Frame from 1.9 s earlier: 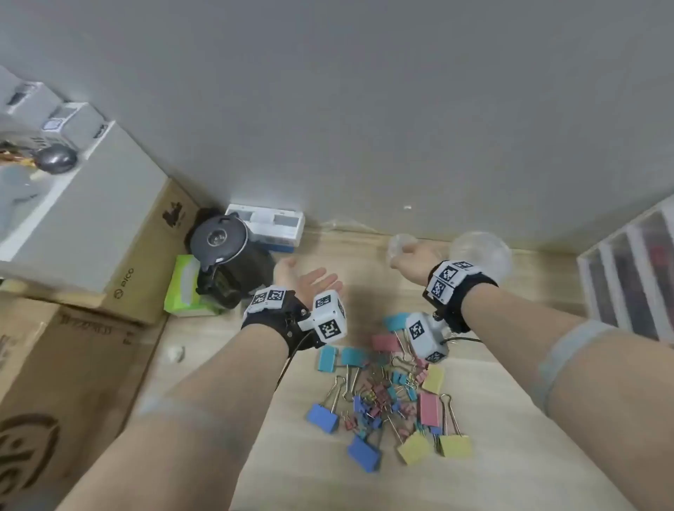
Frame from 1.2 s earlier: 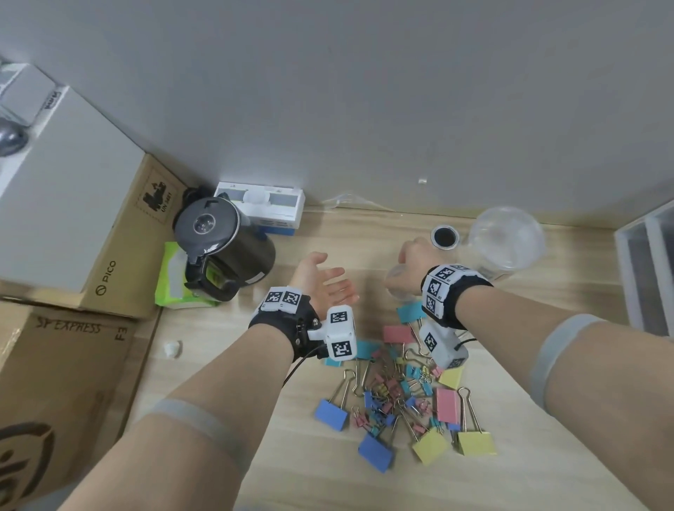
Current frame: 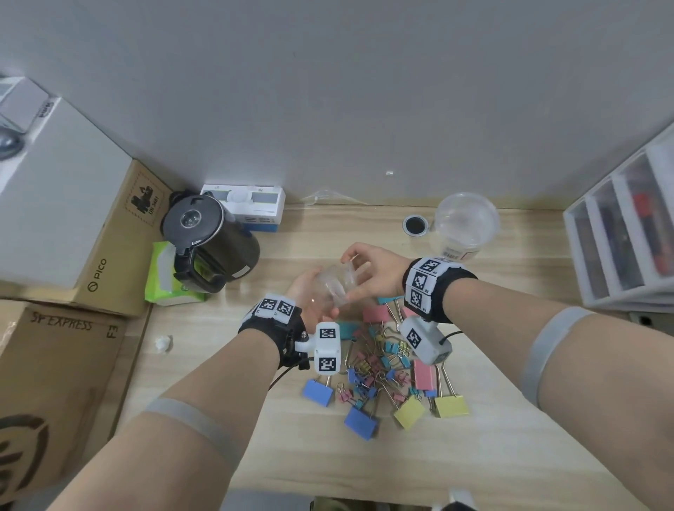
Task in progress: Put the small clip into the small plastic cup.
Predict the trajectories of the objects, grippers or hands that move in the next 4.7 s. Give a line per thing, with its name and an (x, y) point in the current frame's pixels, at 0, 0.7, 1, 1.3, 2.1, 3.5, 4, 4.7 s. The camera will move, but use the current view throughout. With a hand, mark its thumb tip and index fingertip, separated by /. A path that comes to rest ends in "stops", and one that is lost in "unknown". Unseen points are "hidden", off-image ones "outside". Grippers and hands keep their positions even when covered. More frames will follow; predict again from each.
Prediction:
small clear plastic cup with lid: (336, 282) (326, 312) (323, 334) (320, 343) (322, 346) (333, 348) stops
bunch of small colored binder clips: (377, 367) (377, 367) (377, 367) (377, 367) (353, 374) (388, 364) stops
left hand: (327, 271)/(343, 293) (323, 298)/(341, 314) (326, 320)/(334, 337) (320, 327)/(335, 344) (320, 326)/(333, 348) (330, 333)/(347, 345) (325, 330)/(342, 350) (328, 332)/(345, 352)
right hand: (344, 299)/(342, 266) (371, 358)/(369, 319) (357, 396)/(359, 339) (364, 379)/(357, 349) (373, 366)/(358, 352) (398, 348)/(389, 340) (411, 363)/(408, 336) (412, 362)/(386, 336)

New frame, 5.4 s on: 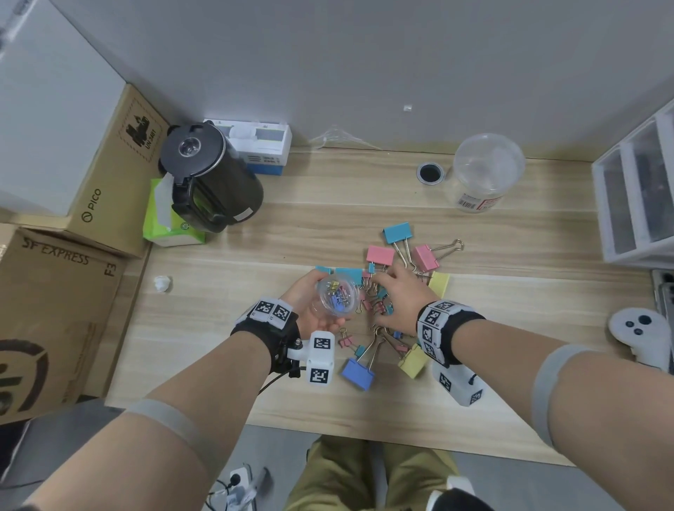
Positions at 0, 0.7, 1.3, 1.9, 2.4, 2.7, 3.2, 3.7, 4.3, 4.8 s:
small clear plastic cup with lid: (337, 295) (346, 304) (335, 297) (337, 290) (337, 294) (335, 308) (341, 322) (342, 314) (368, 301) (388, 301)
bunch of small colored binder clips: (376, 303) (378, 302) (375, 301) (339, 290) (338, 295) (335, 310) (341, 324) (343, 317) (369, 304) (392, 303)
left hand: (332, 278)/(352, 301) (344, 286)/(365, 310) (330, 282)/(354, 301) (334, 270)/(355, 292) (334, 270)/(353, 293) (336, 291)/(349, 305) (345, 305)/(356, 326) (344, 299)/(356, 319) (374, 285)/(382, 306) (390, 282)/(402, 306)
right hand: (376, 319)/(374, 279) (381, 309)/(371, 289) (390, 304)/(382, 307) (361, 279)/(363, 273) (348, 279)/(345, 273) (401, 320)/(398, 309) (400, 338)/(395, 335) (398, 317)/(399, 314) (375, 288)/(372, 280) (453, 347)/(448, 342)

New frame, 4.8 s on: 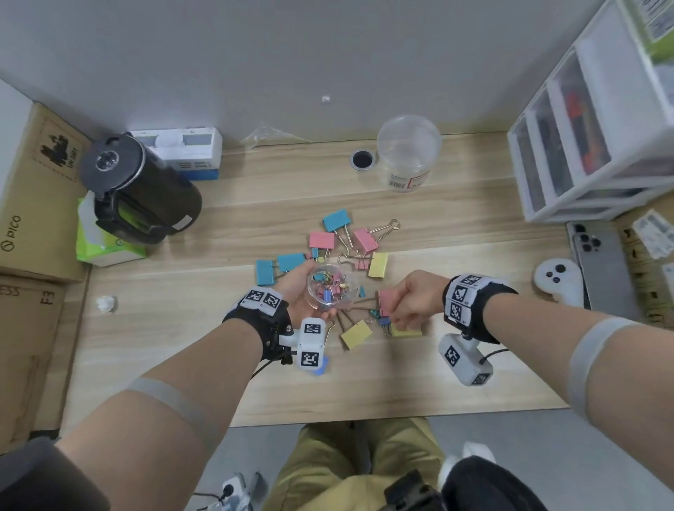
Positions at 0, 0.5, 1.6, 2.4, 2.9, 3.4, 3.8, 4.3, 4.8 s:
small clear plastic cup with lid: (331, 287) (325, 286) (294, 294) (278, 307) (271, 314) (271, 305) (273, 291) (248, 308) (240, 315)
bunch of small colored binder clips: (330, 288) (325, 287) (294, 295) (278, 307) (271, 315) (271, 305) (271, 293) (246, 309) (239, 315)
left hand: (328, 268)/(346, 289) (322, 268)/(341, 289) (291, 278)/(314, 298) (277, 292)/(297, 308) (268, 297)/(289, 319) (265, 289)/(286, 307) (272, 276)/(289, 293) (244, 294)/(262, 311) (236, 300)/(255, 319)
right hand: (395, 320)/(391, 316) (388, 313)/(379, 307) (369, 303)/(369, 296) (358, 275)/(351, 274) (353, 292)/(343, 286) (342, 287)/(344, 289) (275, 292)/(281, 287) (301, 320)/(298, 306) (304, 330)/(291, 319)

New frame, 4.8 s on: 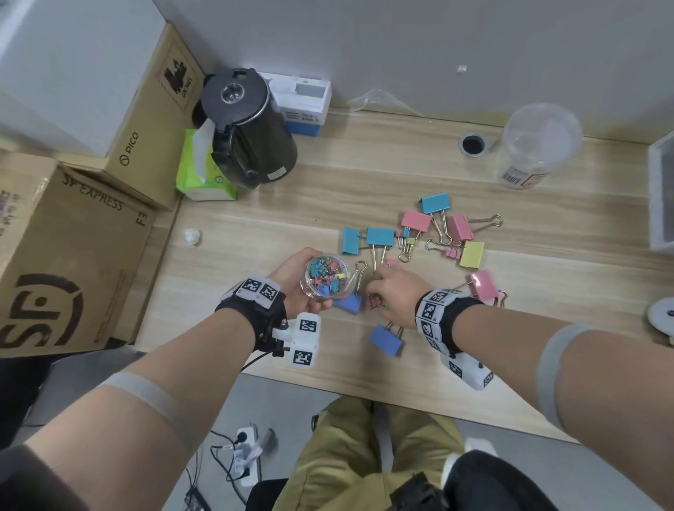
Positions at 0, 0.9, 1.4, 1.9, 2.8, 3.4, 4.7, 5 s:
small clear plastic cup with lid: (327, 277) (339, 280) (344, 280) (347, 269) (348, 266) (351, 266) (347, 266) (356, 263)
bunch of small colored binder clips: (326, 277) (338, 280) (342, 280) (346, 269) (346, 266) (350, 266) (346, 266) (355, 263)
left hand: (326, 261)/(340, 284) (338, 264)/(352, 287) (342, 263)/(356, 285) (344, 255)/(359, 277) (345, 249)/(363, 268) (349, 249)/(366, 269) (341, 252)/(362, 271) (360, 248)/(376, 267)
right hand: (382, 307)/(369, 294) (386, 307)/(372, 297) (396, 299)/(382, 299) (396, 257)/(400, 246) (381, 293)/(390, 259) (376, 288)/(385, 269) (395, 258)/(393, 257) (362, 262)/(362, 253)

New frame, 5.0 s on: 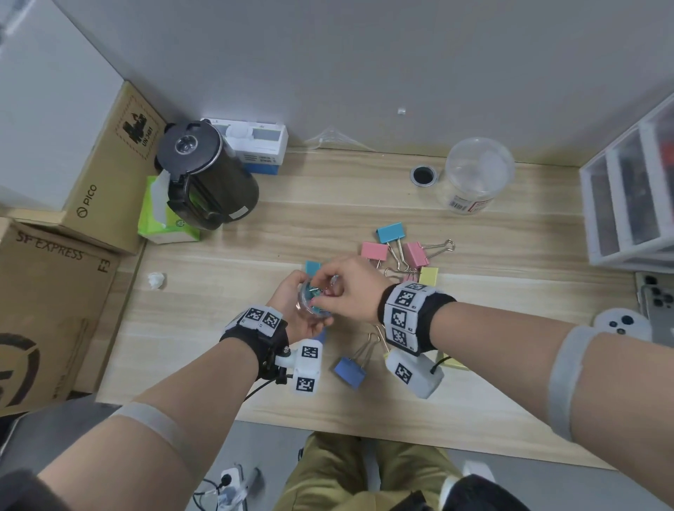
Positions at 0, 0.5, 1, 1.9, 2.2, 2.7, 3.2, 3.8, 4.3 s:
small clear plastic cup with lid: (315, 298) (310, 298) (316, 293) (310, 285) stops
bunch of small colored binder clips: (314, 298) (309, 297) (316, 290) (309, 285) stops
small teal binder clip: hidden hidden hidden hidden hidden (353, 274) (358, 278) (356, 280) (359, 288)
left hand: (318, 282)/(333, 300) (305, 286)/(327, 299) (311, 280)/(334, 292) (306, 271)/(332, 284) stops
right hand: (317, 298)/(316, 289) (380, 275)/(378, 265) (370, 279)/(371, 266) (363, 274)/(363, 266) (357, 278)/(360, 258) (358, 278)/(361, 273) (361, 282)/(363, 273) (362, 282)/(361, 277) (368, 284)/(358, 284)

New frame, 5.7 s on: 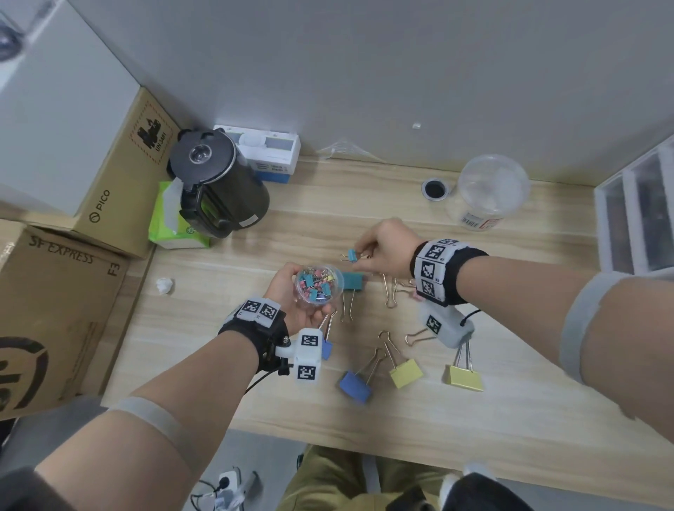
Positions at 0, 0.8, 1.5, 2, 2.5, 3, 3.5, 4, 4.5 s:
small clear plastic cup with lid: (317, 287) (331, 285) (344, 289) (345, 290) (363, 287) (363, 309) (365, 314) (351, 294) (361, 293)
bunch of small colored binder clips: (316, 287) (330, 285) (342, 289) (345, 290) (361, 287) (362, 309) (364, 315) (349, 296) (356, 299)
small pink binder clip: hidden (423, 294) (419, 292) (399, 263) (363, 285) (358, 303) (359, 310) hidden hidden
left hand: (311, 274)/(334, 291) (327, 276)/(355, 290) (342, 277)/(365, 290) (342, 278)/(367, 290) (359, 276)/(380, 290) (370, 293)/(387, 313) (370, 295)/(389, 317) (344, 279)/(369, 295) (353, 274)/(373, 287)
right hand: (352, 267)/(357, 256) (432, 250)/(425, 252) (419, 291)/(421, 287) (404, 253)/(409, 260) (385, 258)/(384, 262) (428, 281)/(434, 299) (376, 286)/(375, 305) (353, 317)/(343, 283) (347, 279)/(388, 293)

